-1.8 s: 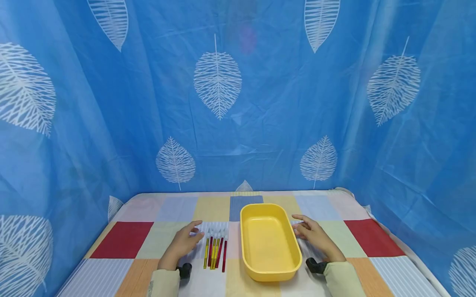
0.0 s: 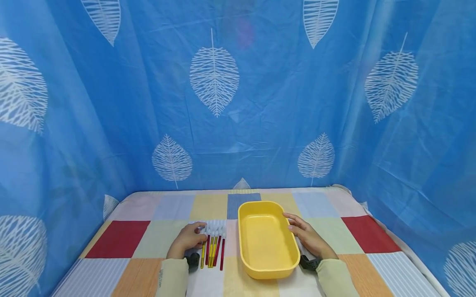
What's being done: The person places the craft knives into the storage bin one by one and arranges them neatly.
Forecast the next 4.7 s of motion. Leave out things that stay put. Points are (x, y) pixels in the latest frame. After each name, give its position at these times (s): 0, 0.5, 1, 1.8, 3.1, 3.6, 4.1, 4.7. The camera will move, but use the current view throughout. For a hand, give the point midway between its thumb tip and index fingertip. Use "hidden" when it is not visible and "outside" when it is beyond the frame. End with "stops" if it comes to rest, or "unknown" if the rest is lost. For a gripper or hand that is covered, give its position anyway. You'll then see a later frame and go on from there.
yellow craft knife with clear cap: (204, 250) (204, 249) (201, 247) (207, 240) (221, 237) (226, 237) (234, 238) (245, 232)
left hand: (207, 233) (205, 231) (203, 229) (209, 221) (223, 217) (229, 216) (238, 217) (247, 212)

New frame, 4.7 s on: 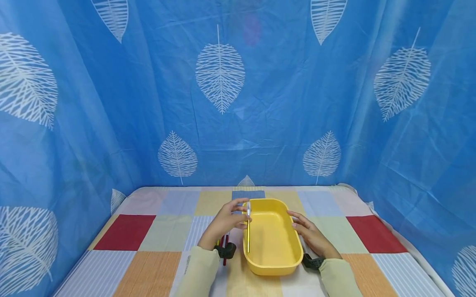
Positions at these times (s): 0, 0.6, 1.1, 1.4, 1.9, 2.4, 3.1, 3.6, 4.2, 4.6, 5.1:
yellow craft knife with clear cap: (248, 229) (259, 225) (267, 223) (271, 222) (278, 222) (280, 227) (283, 232) (286, 235) stops
left hand: (251, 209) (260, 207) (266, 206) (270, 206) (277, 207) (280, 211) (282, 218) (284, 220) (282, 220) (284, 215) (286, 208)

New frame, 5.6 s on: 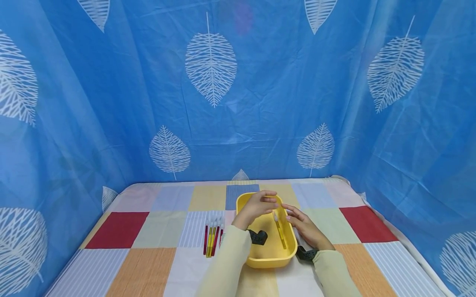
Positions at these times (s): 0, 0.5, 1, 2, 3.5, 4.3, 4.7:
left hand: (280, 201) (272, 198) (258, 191) (224, 187) (205, 213) (208, 220) (208, 220)

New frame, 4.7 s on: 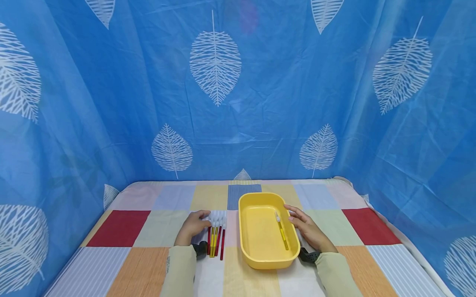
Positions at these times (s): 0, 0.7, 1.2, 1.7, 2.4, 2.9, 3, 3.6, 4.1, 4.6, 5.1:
red craft knife with clear cap: (209, 237) (207, 236) (206, 232) (210, 222) (220, 222) (226, 222) (228, 223) (237, 225) (242, 227) (246, 227) (253, 220)
left hand: (210, 220) (210, 217) (209, 212) (209, 204) (219, 202) (227, 203) (229, 203) (237, 205) (243, 207) (248, 206) (255, 201)

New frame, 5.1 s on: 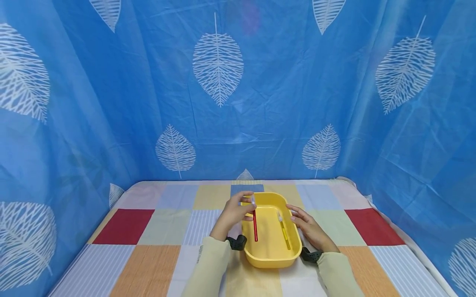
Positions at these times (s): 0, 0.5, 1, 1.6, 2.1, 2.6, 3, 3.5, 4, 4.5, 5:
red craft knife with clear cap: (255, 219) (264, 220) (271, 221) (278, 225) (280, 229) (279, 231) stops
left hand: (256, 201) (265, 200) (271, 202) (278, 207) (280, 210) (279, 214) (281, 215) (281, 215) (283, 208) (285, 204) (284, 203)

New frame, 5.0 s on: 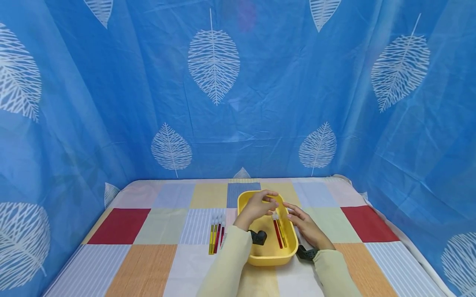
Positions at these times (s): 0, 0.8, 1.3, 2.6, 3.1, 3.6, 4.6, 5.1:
left hand: (281, 201) (267, 199) (253, 196) (217, 195) (213, 201) (210, 210) (215, 219) (214, 220)

